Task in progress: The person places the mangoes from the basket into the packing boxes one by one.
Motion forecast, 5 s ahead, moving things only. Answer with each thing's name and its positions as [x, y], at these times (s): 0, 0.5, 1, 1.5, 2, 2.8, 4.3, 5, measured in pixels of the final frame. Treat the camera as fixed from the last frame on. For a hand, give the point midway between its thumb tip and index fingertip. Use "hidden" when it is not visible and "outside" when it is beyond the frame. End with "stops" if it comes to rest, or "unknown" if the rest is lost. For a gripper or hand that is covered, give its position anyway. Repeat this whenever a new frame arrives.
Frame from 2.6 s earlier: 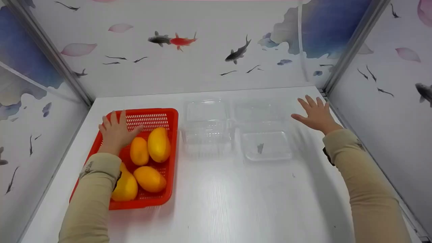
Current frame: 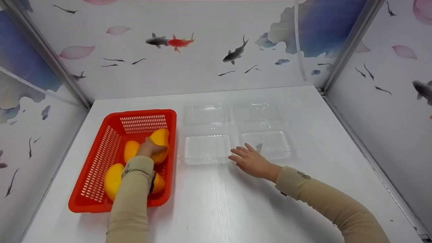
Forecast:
large yellow mango: hidden [160, 145] [160, 132] [159, 118] [186, 118] [213, 139] [211, 145] [211, 145]

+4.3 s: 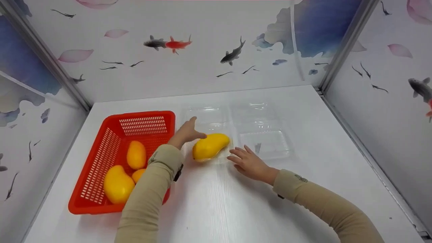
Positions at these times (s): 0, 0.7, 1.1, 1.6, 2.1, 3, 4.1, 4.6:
small orange mango: [136, 155] [136, 155] [136, 155] [137, 154] [136, 154] [134, 155] [159, 124] [182, 124]
left hand: [204, 128] [145, 124] [135, 140] [141, 148] [142, 151] [140, 152] [164, 120] [186, 120]

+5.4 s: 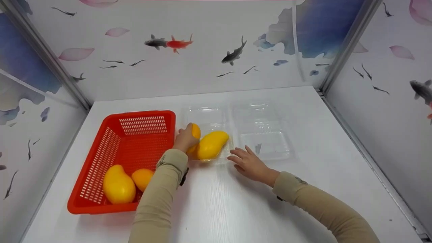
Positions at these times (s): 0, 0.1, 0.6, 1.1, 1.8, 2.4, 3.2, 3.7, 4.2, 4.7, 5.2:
small orange mango: [193, 139] [195, 141] [194, 142] [193, 146] [201, 159] stops
clear plastic clamshell box: [207, 134] [207, 134] [207, 134] [207, 134] [210, 138] [213, 144] [213, 144] [213, 141] [213, 142] [214, 145] [215, 148]
left hand: [198, 133] [200, 135] [201, 137] [199, 143] [193, 131] [191, 133] [188, 131] [190, 127] unknown
right hand: [235, 163] [235, 163] [234, 163] [235, 163] [241, 167] [250, 174] [251, 174] [252, 173] [252, 171] [253, 169] [260, 153]

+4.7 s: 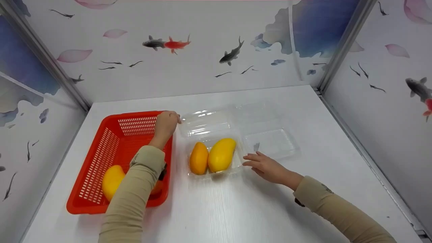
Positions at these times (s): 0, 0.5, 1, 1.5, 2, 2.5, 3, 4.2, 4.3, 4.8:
clear plastic clamshell box: [212, 144] [214, 147] [215, 151] [215, 153] [216, 154] [216, 154] [216, 151] stops
left hand: [182, 119] [187, 130] [196, 134] [203, 140] [206, 142] [208, 144] [208, 139] stops
right hand: [251, 167] [258, 151] [256, 151] [254, 154] [252, 159] [249, 164] [245, 163] [226, 167] [216, 171] [185, 171]

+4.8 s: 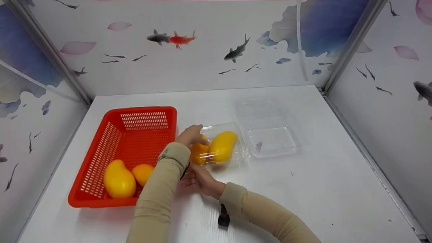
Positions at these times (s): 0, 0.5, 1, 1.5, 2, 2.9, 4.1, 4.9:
clear plastic clamshell box: [217, 146] [217, 146] [218, 146] [217, 146] [214, 138] [205, 111] stops
clear plastic clamshell box: [266, 127] [266, 127] [266, 127] [266, 127] [266, 127] [266, 127] [262, 133] [255, 155]
left hand: [209, 135] [209, 135] [210, 136] [209, 135] [200, 124] [193, 126] [190, 125] [194, 126]
right hand: [187, 168] [189, 168] [185, 175] [229, 163] [227, 156] [220, 127] [292, 131] [282, 150]

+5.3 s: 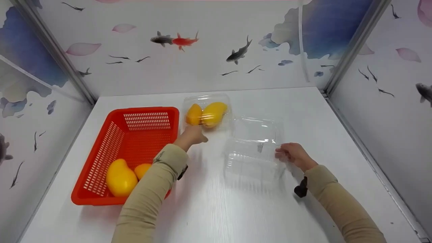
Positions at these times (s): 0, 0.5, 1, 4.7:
small orange mango: [143, 171] [143, 171] [143, 171] [144, 145]
clear plastic clamshell box: [254, 150] [262, 146] [248, 145] [210, 142]
left hand: [210, 138] [216, 140] [184, 128] [152, 146]
right hand: [284, 147] [290, 146] [277, 146] [240, 156]

